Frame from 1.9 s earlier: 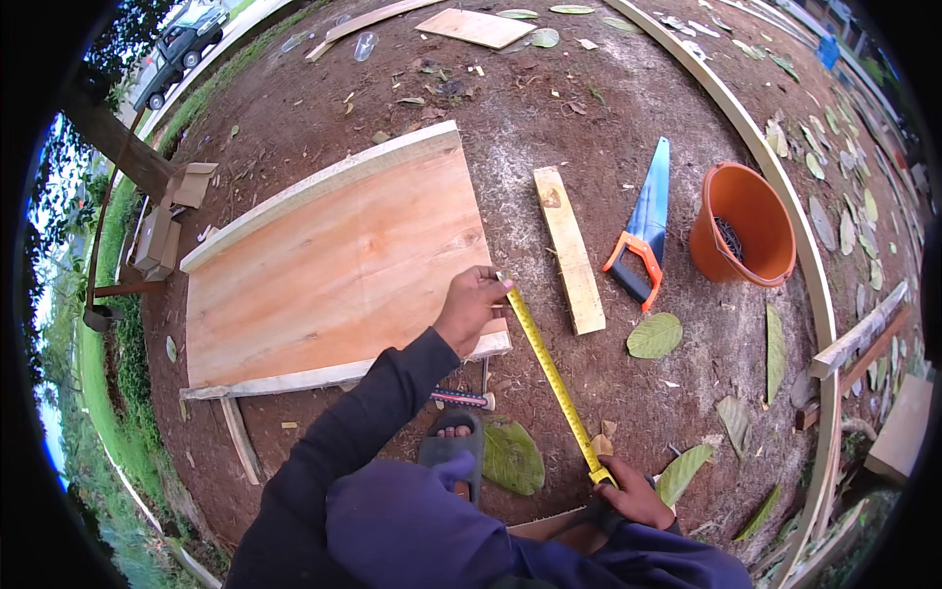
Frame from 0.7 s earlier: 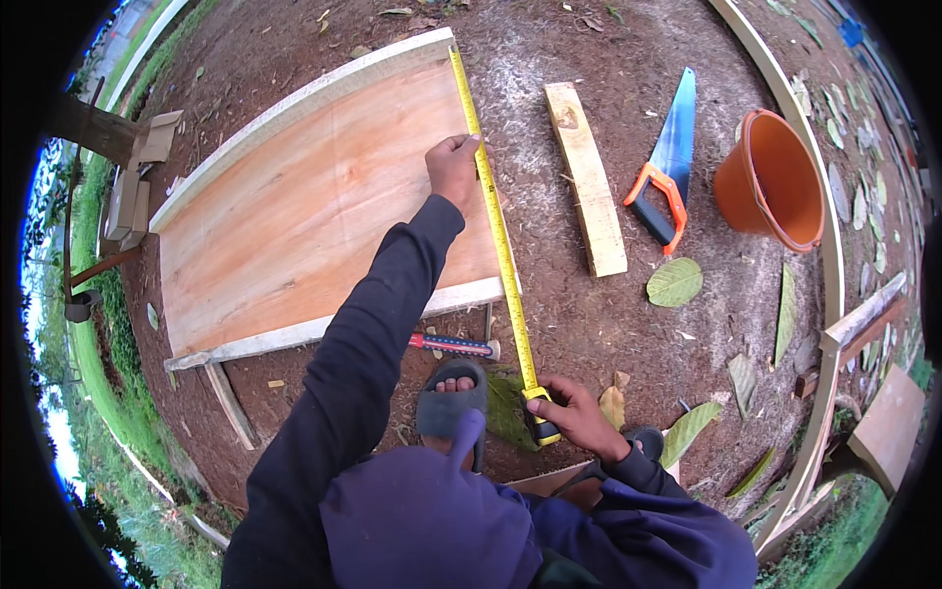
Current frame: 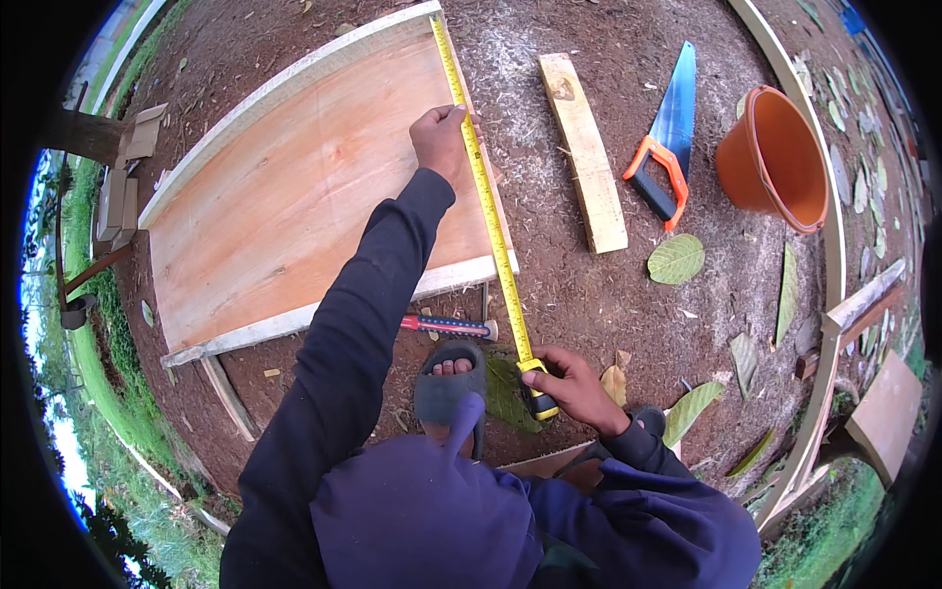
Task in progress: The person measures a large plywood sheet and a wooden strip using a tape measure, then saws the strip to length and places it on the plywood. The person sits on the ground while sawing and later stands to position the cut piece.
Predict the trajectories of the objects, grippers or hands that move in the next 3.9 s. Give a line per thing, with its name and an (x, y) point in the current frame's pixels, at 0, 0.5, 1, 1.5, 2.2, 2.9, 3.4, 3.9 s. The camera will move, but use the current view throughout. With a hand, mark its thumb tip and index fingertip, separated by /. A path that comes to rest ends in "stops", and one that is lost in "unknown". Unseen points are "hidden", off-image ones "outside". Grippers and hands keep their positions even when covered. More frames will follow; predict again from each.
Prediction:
yellow and black tape measure: (539, 390) (537, 390) (538, 389) (537, 389) (530, 386) (475, 360) (366, 407) (364, 418)
left hand: (462, 106)/(466, 111) (463, 105)/(467, 111) (463, 105)/(467, 112) (461, 105)/(468, 115) (507, 339)/(513, 336) (459, 306)/(478, 315) (346, 363)/(361, 367) (345, 378)/(359, 383)
right hand: (524, 377)/(521, 361) (523, 375)/(520, 359) (523, 376)/(520, 363) (522, 375)/(520, 357) (516, 384)/(519, 353) (515, 381)/(526, 324) (584, 372)/(584, 355) (595, 390)/(598, 377)

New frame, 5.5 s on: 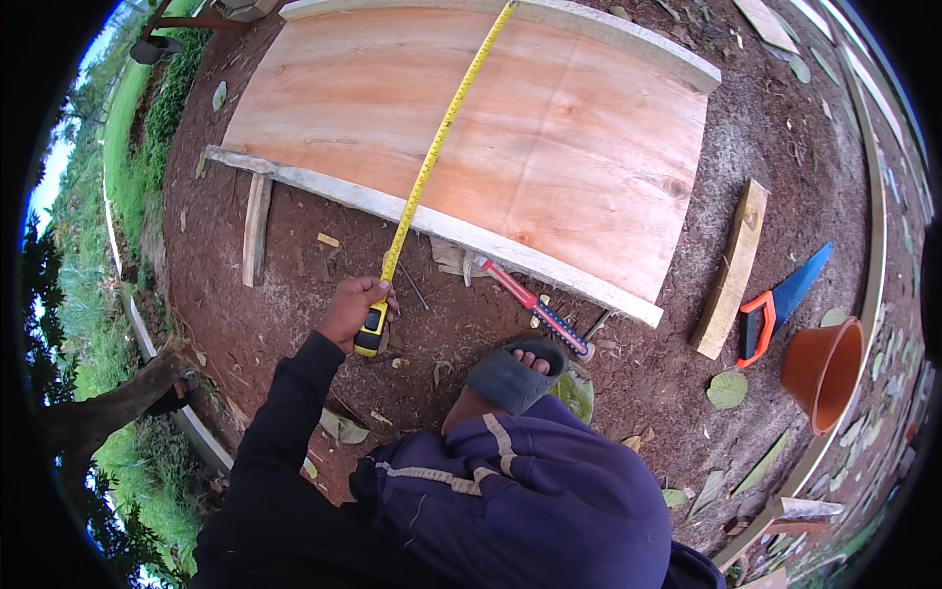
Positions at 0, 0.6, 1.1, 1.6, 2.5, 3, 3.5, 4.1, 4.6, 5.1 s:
yellow and black tape measure: (371, 327) (372, 324) (374, 320) (347, 308) (306, 432) (245, 314) (249, 265) (259, 372) (279, 486) (206, 370)
left hand: (386, 282)/(392, 296) (387, 278)/(393, 291) (387, 272)/(393, 286) (351, 262)/(359, 273) (291, 395)/(300, 401) (236, 283)/(242, 292) (240, 231)/(248, 240) (242, 339)/(251, 345) (250, 458)/(261, 459) (193, 330)/(202, 339)
right hand: (603, 451)/(606, 445) (602, 451)/(605, 444) (605, 448)/(606, 443) (627, 414)/(643, 398) (610, 294)/(628, 271) (654, 340)/(676, 307) (538, 248)/(534, 183) (408, 223)/(417, 195) (406, 200)/(416, 190) (395, 251)/(414, 199)

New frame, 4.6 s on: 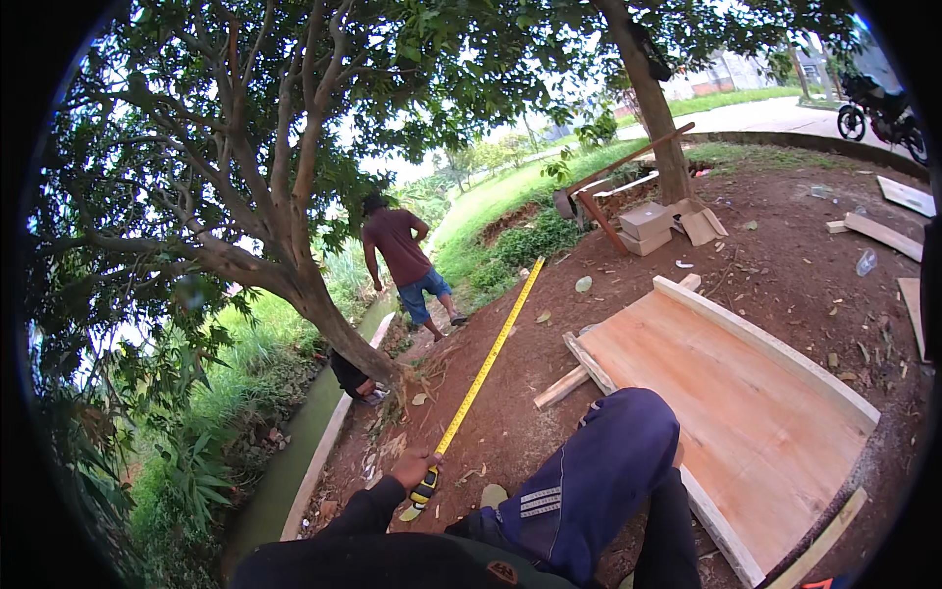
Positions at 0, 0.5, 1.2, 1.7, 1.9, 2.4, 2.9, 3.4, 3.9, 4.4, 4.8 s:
yellow and black tape measure: (424, 484) (468, 406) (518, 370) (514, 374) (513, 374) (515, 370) (515, 370) (515, 371) (515, 371) (513, 367) (574, 314)
left hand: (438, 457)/(440, 465) (484, 385)/(483, 395) (533, 364)/(531, 371) (529, 370)/(526, 377) (528, 370)/(525, 377) (531, 365)/(528, 373) (532, 366)/(529, 373) (533, 367)/(530, 375) (533, 367)/(529, 375) (530, 364)/(524, 370) (557, 330)/(560, 306)
right hand: (649, 442)/(657, 440) (628, 458)/(658, 440) (646, 488)/(673, 469) (644, 489)/(674, 468) (644, 489)/(673, 466) (647, 493)/(676, 469) (650, 494)/(682, 470) (652, 497)/(684, 473) (652, 494)/(685, 473) (636, 483)/(669, 467) (632, 464)/(669, 438)

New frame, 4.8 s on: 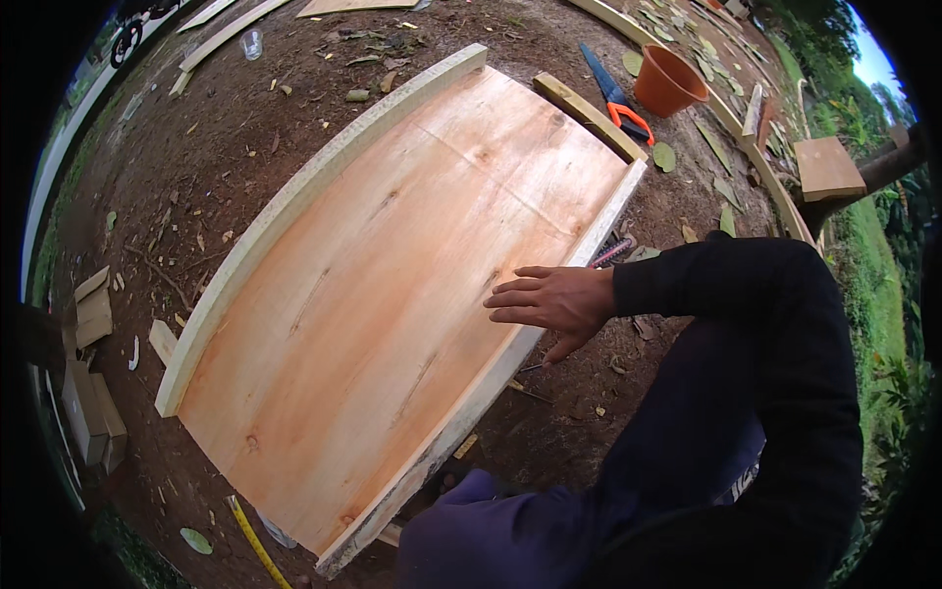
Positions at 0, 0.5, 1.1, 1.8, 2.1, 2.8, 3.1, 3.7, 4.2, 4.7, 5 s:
yellow and black tape measure: (265, 557) (538, 134) (697, 193) (718, 218) (757, 253) (796, 249) (757, 173) (738, 144) (748, 170) (759, 164) (757, 174)
pale wooden strip with bark edge: (752, 113) (752, 113) (752, 113) (752, 113) (745, 120) (722, 143) (713, 149) (697, 140) stops
left hand: (313, 580)/(263, 582) (570, 109)/(515, 66) (698, 167)/(687, 168) (742, 148)/(733, 117) (733, 141)/(721, 127) (694, 167)/(689, 174) (685, 159)/(677, 166) (732, 142)/(722, 144) (749, 165)/(746, 170) (684, 132)/(679, 140) (676, 135)/(672, 148)
right hand: (548, 358)/(493, 315) (652, 242)/(621, 178) (698, 190)/(674, 187) (726, 218)/(709, 211) (766, 255)/(753, 247) (801, 242)/(792, 249) (758, 168)/(753, 177) (751, 139)/(732, 134) (754, 172)/(742, 163) (752, 171)/(746, 170) (756, 172)/(753, 173)

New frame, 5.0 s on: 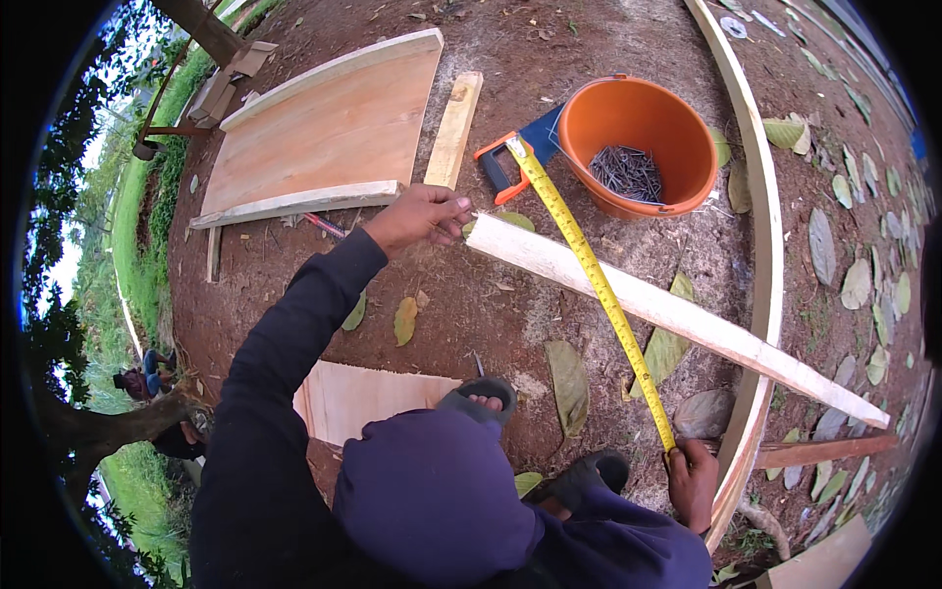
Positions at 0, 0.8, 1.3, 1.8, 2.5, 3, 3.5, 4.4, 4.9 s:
yellow and black tape measure: (674, 458) (683, 502) (726, 509) (792, 443) (780, 366) (779, 368) (776, 369) (751, 352) (745, 354)
blue hand saw with orange handle: (530, 147) (528, 134) (513, 159) (424, 305) (416, 303) stops
left hand: (468, 201)/(466, 217) (514, 203)/(515, 186) (499, 214)/(503, 199) (423, 384)/(412, 375) (453, 292)/(450, 273) (593, 298)/(605, 253) (614, 307)/(622, 261) (533, 298)/(547, 251) (658, 311)/(663, 286)
right hand: (676, 452)/(675, 447) (690, 492)/(689, 488) (729, 502)/(730, 498) (786, 432)/(787, 432) (777, 363)/(780, 360) (767, 364)/(778, 343) (767, 360)/(775, 339) (744, 352)/(748, 351) (746, 352)/(750, 353)

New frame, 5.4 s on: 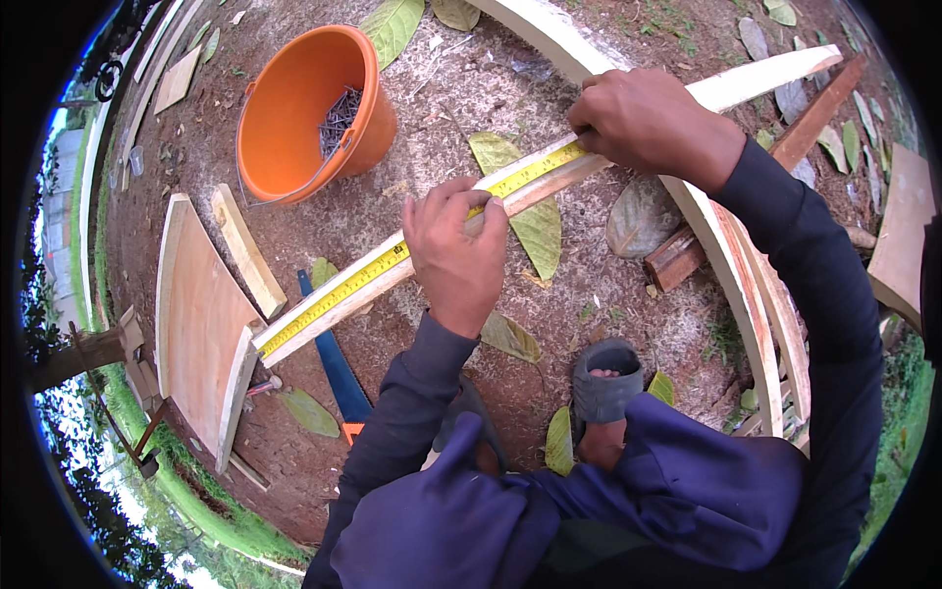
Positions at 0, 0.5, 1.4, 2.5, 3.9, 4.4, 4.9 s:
yellow and black tape measure: (592, 138) (587, 141) (538, 217) (382, 350) (298, 364) (299, 362) (339, 383)
left hand: (493, 207)/(487, 202) (497, 207)/(491, 205) (439, 292)/(411, 272) (322, 328)/(338, 313) (269, 337)/(280, 340) (268, 333)/(279, 335) (277, 351)/(290, 335)
right hand: (594, 128)/(600, 130) (591, 132)/(595, 124) (557, 203)/(562, 193) (339, 325)/(361, 306) (433, 304)/(403, 279) (431, 307)/(402, 282) (370, 391)/(328, 330)

